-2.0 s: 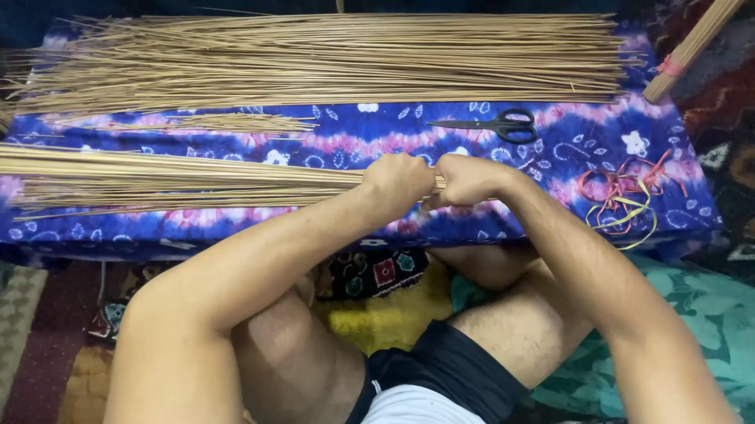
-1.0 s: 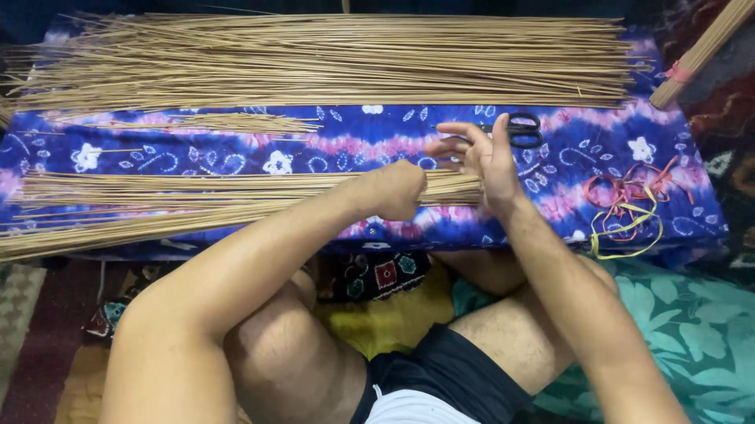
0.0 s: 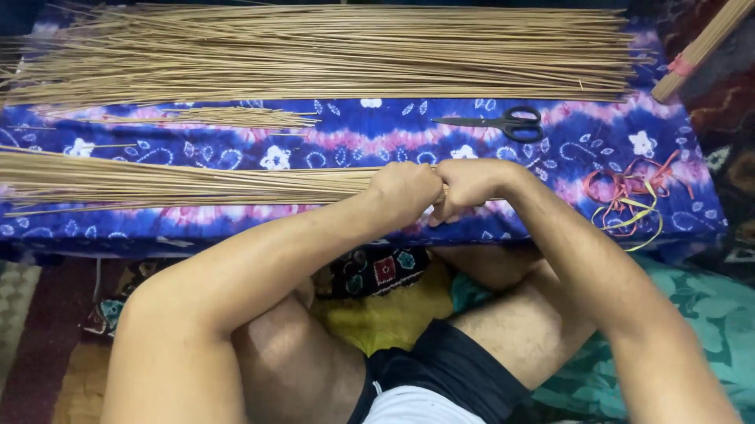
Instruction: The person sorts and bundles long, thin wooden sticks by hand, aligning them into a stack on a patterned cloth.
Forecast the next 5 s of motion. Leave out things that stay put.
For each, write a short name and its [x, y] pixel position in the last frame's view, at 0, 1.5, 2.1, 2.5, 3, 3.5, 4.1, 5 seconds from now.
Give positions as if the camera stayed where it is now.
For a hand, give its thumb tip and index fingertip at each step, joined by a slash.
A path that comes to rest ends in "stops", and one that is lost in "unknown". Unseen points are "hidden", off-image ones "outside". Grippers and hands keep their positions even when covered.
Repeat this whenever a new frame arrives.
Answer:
bundle of thin wooden sticks: [236, 185] [186, 259] [232, 186] [229, 211] [232, 200] [229, 206] [231, 194] [217, 216]
left hand: [414, 200]/[425, 190] [416, 216]/[409, 209] [413, 196]/[404, 182] [385, 215]/[393, 200] [405, 200]/[395, 195] [396, 189]/[392, 185] [390, 186]/[389, 177] [381, 172]/[375, 169]
right hand: [441, 226]/[447, 221] [429, 170]/[443, 180] [440, 180]/[449, 176] [434, 203]/[443, 191] [442, 183]/[446, 176] [533, 90]/[478, 103] [490, 110]/[442, 118] [472, 176]/[474, 172]

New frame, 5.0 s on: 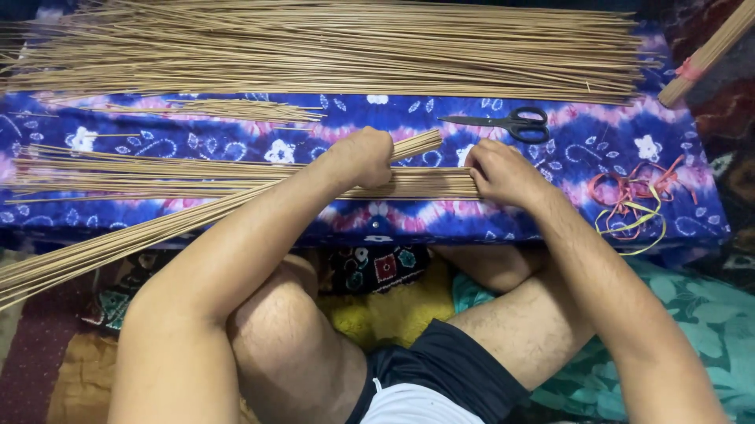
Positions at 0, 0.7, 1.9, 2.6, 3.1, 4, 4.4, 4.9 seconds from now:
bundle of thin wooden sticks: [218, 211] [236, 197] [140, 291] [320, 223] [330, 221] [220, 228] [236, 207] [231, 141]
single thin wooden stick: hidden [247, 180] [351, 197] [350, 206] [427, 167] hidden hidden hidden
left hand: [384, 170]/[378, 167] [417, 176]/[405, 161] [416, 180]/[401, 186] [426, 197]/[396, 180] [422, 200]/[395, 183] [431, 210]/[414, 200] [417, 213]/[405, 202] [401, 155]/[405, 155]
right hand: [475, 176]/[476, 172] [457, 182]/[448, 182] [464, 146]/[492, 122] [440, 155]/[470, 133] [443, 155]/[466, 135] [553, 117]/[472, 105] [485, 134]/[459, 125] [430, 192]/[447, 188]

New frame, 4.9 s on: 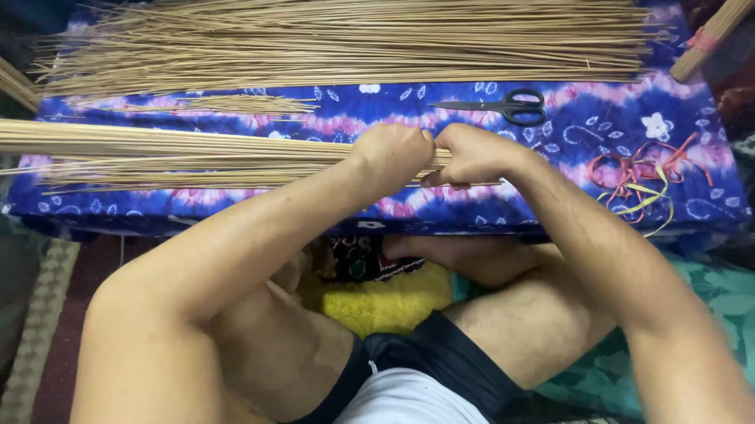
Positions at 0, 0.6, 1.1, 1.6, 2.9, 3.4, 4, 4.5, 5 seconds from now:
bundle of thin wooden sticks: [230, 150] [240, 157] [238, 201] [243, 182] [223, 299] [234, 209] [207, 233] [195, 275] [207, 283]
left hand: [404, 154]/[408, 153] [413, 182]/[416, 186] [408, 192]/[391, 199] [389, 161]/[395, 163] [405, 219]/[392, 225] [379, 189]/[383, 191] [383, 204]/[388, 200] [371, 232]/[371, 225] [366, 230]/[366, 226]
right hand: [431, 192]/[449, 188] [436, 216]/[438, 209] [440, 168]/[442, 158] [435, 180]/[449, 179] [429, 192]/[427, 186] [419, 209]/[424, 207] [421, 226]/[428, 224] [398, 231]/[394, 201] [514, 118]/[446, 116]

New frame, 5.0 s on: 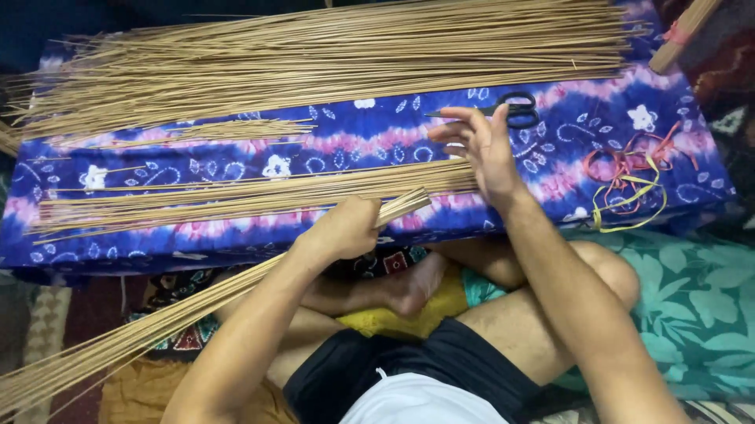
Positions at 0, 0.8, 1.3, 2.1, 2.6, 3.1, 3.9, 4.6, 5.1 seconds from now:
bundle of thin wooden sticks: [218, 294] [231, 312] [230, 310] [214, 309] [219, 280] [375, 203] [390, 203] [392, 208] [238, 296]
single thin wooden stick: hidden hidden hidden hidden [201, 247] [388, 223] [404, 212] hidden hidden
left hand: [371, 229]/[371, 224] [370, 230]/[366, 220] [368, 228]/[364, 218] [367, 222]/[364, 214] [388, 210]/[377, 200] [385, 232]/[374, 231] [407, 237]/[384, 225] [404, 227]/[393, 225] [405, 252]/[398, 239]
right hand: [511, 108]/[442, 109] [457, 171]/[456, 166] [452, 166]/[457, 161] [459, 163]/[461, 158] [433, 210]/[424, 212] [446, 182]/[446, 166] [428, 194]/[437, 179] [421, 197]/[428, 185] [511, 134]/[433, 129]

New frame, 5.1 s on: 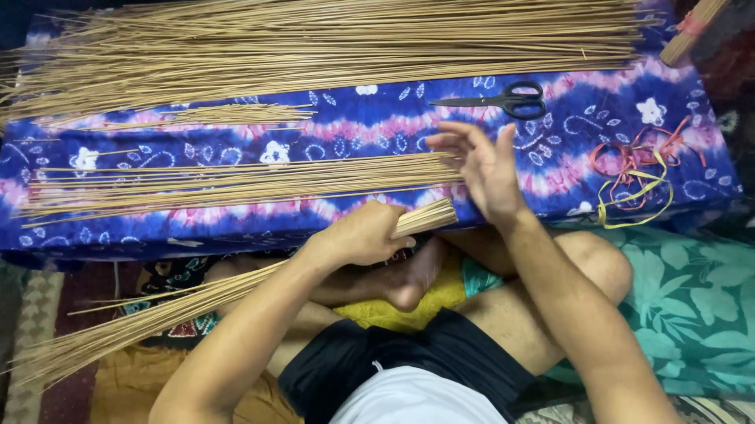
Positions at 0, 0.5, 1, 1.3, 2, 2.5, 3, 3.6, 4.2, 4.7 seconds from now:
bundle of thin wooden sticks: [236, 286] [229, 257] [217, 272] [219, 254] [219, 243] [215, 242] [218, 228] [217, 259] [214, 257] [233, 254]
left hand: [406, 245]/[399, 231] [397, 216]/[398, 211] [401, 227]/[393, 218] [396, 218]/[396, 211] [398, 219]/[388, 210] [399, 220]/[383, 205] [392, 188]/[396, 188] [397, 215]/[389, 225] [387, 216]/[384, 227] [391, 218]/[392, 215]
right hand: [519, 126]/[438, 119] [430, 250]/[432, 224] [426, 192]/[427, 187] [431, 231]/[442, 209] [440, 206]/[443, 191] [430, 187]/[435, 181] [439, 214]/[447, 208] [430, 181]/[434, 179] [430, 180]/[435, 180] [490, 120]/[425, 130]

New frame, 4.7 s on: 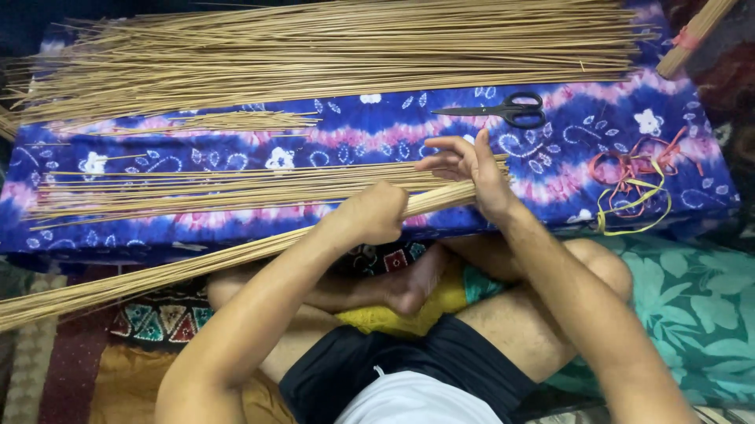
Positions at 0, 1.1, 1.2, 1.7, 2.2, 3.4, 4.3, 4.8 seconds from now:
bundle of thin wooden sticks: [236, 256] [209, 281] [210, 279] [218, 270] [229, 236] [330, 263] [347, 270] [408, 212]
single thin wooden stick: hidden hidden hidden [255, 168] [242, 162] [354, 261] [412, 209] hidden
left hand: [392, 223]/[393, 221] [344, 219]/[345, 213] [345, 220]/[347, 211] [358, 217]/[353, 208] [373, 183]/[370, 174] [402, 231]/[392, 227] [416, 239]/[394, 224] [414, 237]/[406, 229]
right hand: [490, 130]/[427, 138] [474, 169]/[474, 164] [471, 169]/[473, 163] [477, 161]/[476, 157] [481, 164]/[475, 163] [445, 184]/[456, 160] [431, 187]/[448, 166] [522, 139]/[485, 135]

